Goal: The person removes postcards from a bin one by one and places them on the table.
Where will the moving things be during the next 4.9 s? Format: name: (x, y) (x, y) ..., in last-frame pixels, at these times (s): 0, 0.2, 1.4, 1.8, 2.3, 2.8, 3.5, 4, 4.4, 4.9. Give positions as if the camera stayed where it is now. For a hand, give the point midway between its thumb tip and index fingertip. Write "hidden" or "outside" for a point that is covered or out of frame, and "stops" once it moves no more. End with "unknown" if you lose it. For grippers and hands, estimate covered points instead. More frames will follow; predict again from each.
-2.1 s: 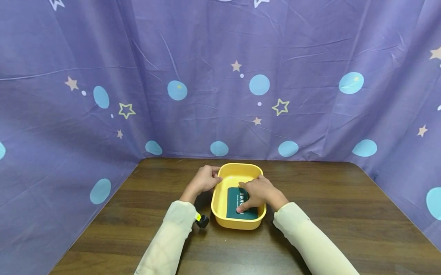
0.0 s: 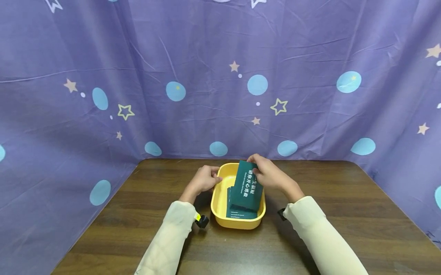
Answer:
dark green postcard with large white characters: (247, 186) (255, 173) (286, 191) (282, 199) stops
right hand: (245, 166) (256, 154) (278, 172) (275, 186) (274, 187) (274, 186) (266, 169) (249, 167) (237, 178) (233, 189)

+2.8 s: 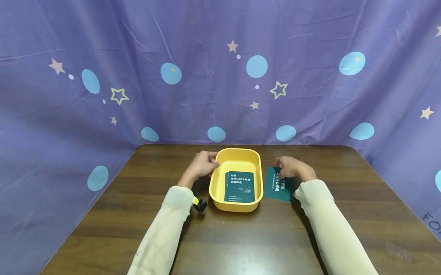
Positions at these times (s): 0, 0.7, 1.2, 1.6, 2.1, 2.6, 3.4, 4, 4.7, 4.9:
right hand: (272, 173) (264, 155) (247, 154) (235, 164) (230, 176) (231, 183) (230, 182) (229, 175) (229, 168) (231, 163)

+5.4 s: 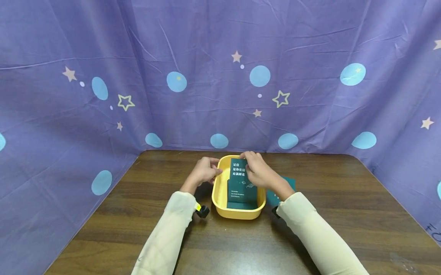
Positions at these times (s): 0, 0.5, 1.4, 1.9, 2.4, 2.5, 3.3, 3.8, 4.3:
dark green postcard with text and small drawing: (243, 181) (251, 167) (283, 159) (283, 173) (279, 185) (279, 186) (280, 191) stops
right hand: (238, 161) (251, 147) (286, 140) (283, 154) (273, 171) (272, 174) (272, 180) (270, 182) (261, 165)

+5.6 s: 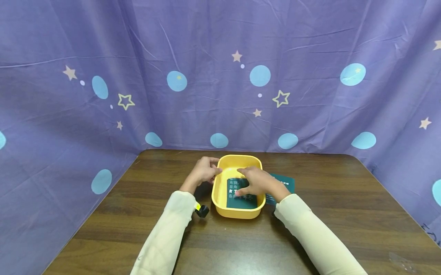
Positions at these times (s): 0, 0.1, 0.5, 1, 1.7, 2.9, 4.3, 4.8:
dark green postcard with outlined and bold characters: (242, 193) (242, 193) (242, 193) (243, 192) (243, 189) (246, 173) (281, 160) (284, 169)
right hand: (231, 181) (231, 183) (232, 188) (231, 187) (232, 180) (243, 153) (285, 139) (285, 150)

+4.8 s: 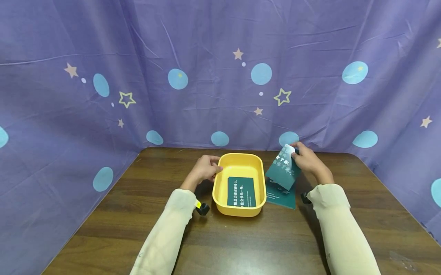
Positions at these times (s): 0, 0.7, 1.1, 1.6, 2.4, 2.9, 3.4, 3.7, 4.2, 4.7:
dark green postcard with outlined and bold characters: (285, 167) (282, 181) (281, 184) (280, 187) stops
right hand: (287, 149) (277, 166) (275, 172) (273, 175) (271, 169) (258, 159) (243, 164) (237, 171) (233, 182) (233, 187)

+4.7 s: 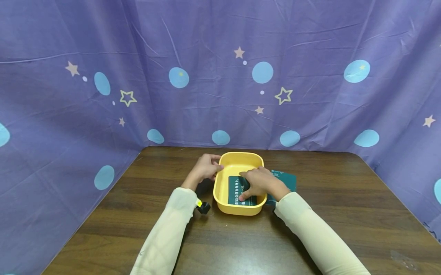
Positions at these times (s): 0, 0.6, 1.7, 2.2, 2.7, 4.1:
dark green postcard with two long text lines: (243, 191) (244, 190) (242, 185) (242, 184) (241, 185) (266, 158)
right hand: (234, 186) (234, 186) (233, 178) (233, 175) (233, 173) (269, 137)

